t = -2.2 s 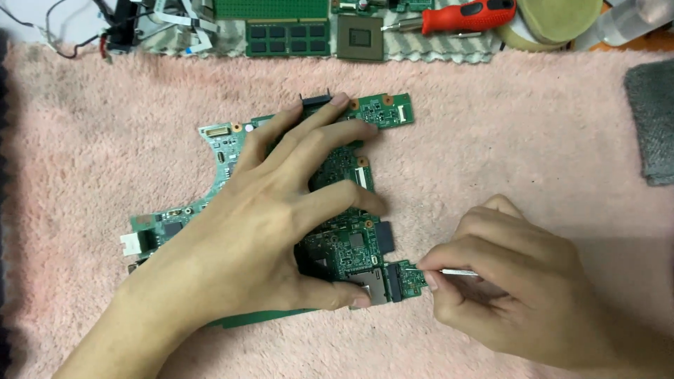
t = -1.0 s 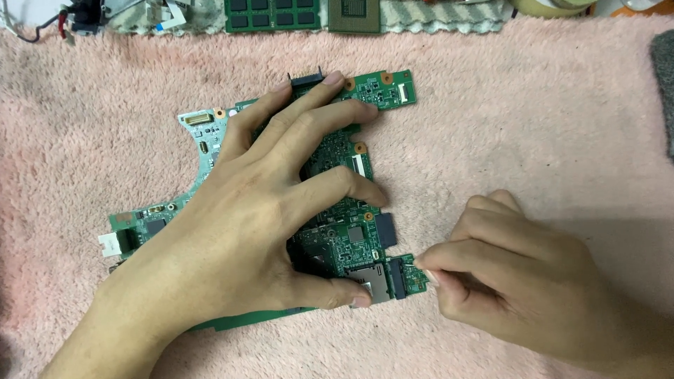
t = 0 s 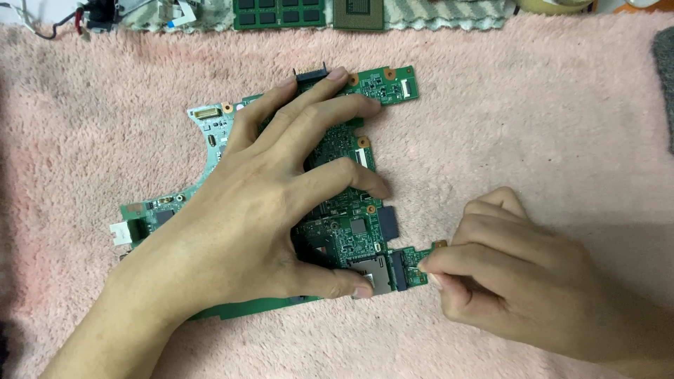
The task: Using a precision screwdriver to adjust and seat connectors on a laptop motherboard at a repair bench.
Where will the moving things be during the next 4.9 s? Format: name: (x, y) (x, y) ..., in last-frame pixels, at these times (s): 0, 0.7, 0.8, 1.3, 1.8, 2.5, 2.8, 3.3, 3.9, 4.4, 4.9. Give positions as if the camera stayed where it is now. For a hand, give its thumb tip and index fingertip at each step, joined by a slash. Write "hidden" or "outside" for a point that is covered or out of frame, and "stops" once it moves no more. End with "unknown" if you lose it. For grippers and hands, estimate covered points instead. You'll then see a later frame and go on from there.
small silver precision screwdriver: hidden hidden hidden hidden hidden hidden hidden hidden (547, 222) (467, 196) (440, 213)
left hand: (378, 294)/(384, 196) (381, 295)/(385, 195) (382, 291)/(383, 196) (388, 281)/(387, 197) (390, 287)/(393, 196) (390, 286)/(393, 196) (392, 286)/(391, 195) (386, 294)/(383, 197) (367, 312)/(369, 209) (367, 318)/(372, 210) (366, 304)/(369, 209)
right hand: (436, 255)/(442, 277) (446, 256)/(436, 272) (444, 259)/(440, 274) (443, 267)/(437, 279) (436, 276)/(445, 285) (439, 281)/(437, 289) (438, 278)/(447, 292) (465, 272)/(444, 296) (494, 242)/(503, 233) (445, 231)/(458, 178) (412, 254)/(426, 213)

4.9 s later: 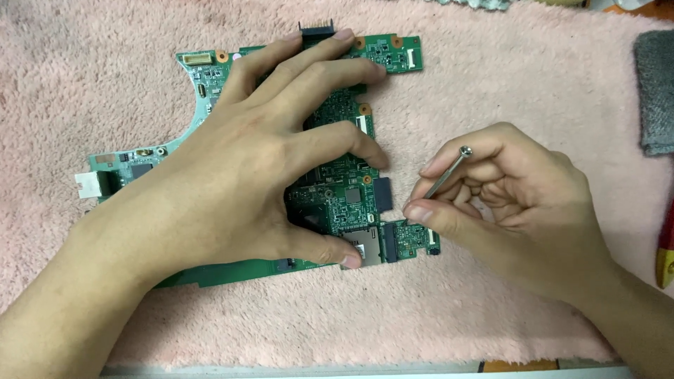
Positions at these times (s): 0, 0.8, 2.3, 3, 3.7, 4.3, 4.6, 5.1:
small silver precision screwdriver: (442, 179) (408, 180) (413, 183) stops
left hand: (364, 266)/(377, 166) (385, 267)/(417, 141) (377, 265)/(423, 140) (372, 264)/(419, 148) (376, 265)/(422, 146) (375, 261)/(423, 142) (377, 260)/(424, 142) (373, 260)/(420, 147)
right hand: (411, 219)/(429, 178) (390, 211)/(391, 188) (394, 220)/(393, 202) (394, 218)/(394, 205) (393, 214)/(399, 205) stops

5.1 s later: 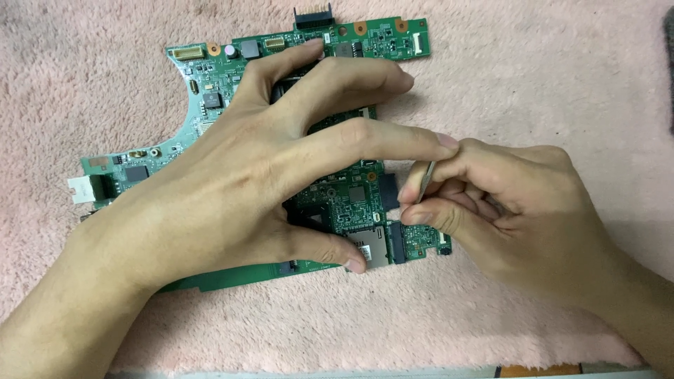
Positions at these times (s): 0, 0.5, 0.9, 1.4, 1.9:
left hand: (381, 263)/(429, 142) (384, 266)/(423, 157) (380, 264)/(423, 157) (381, 266)/(418, 161) (380, 265)/(428, 153)
right hand: (404, 211)/(405, 203) (403, 214)/(403, 206) (404, 217)/(403, 208) (405, 220)/(405, 209) (398, 225)/(402, 215)

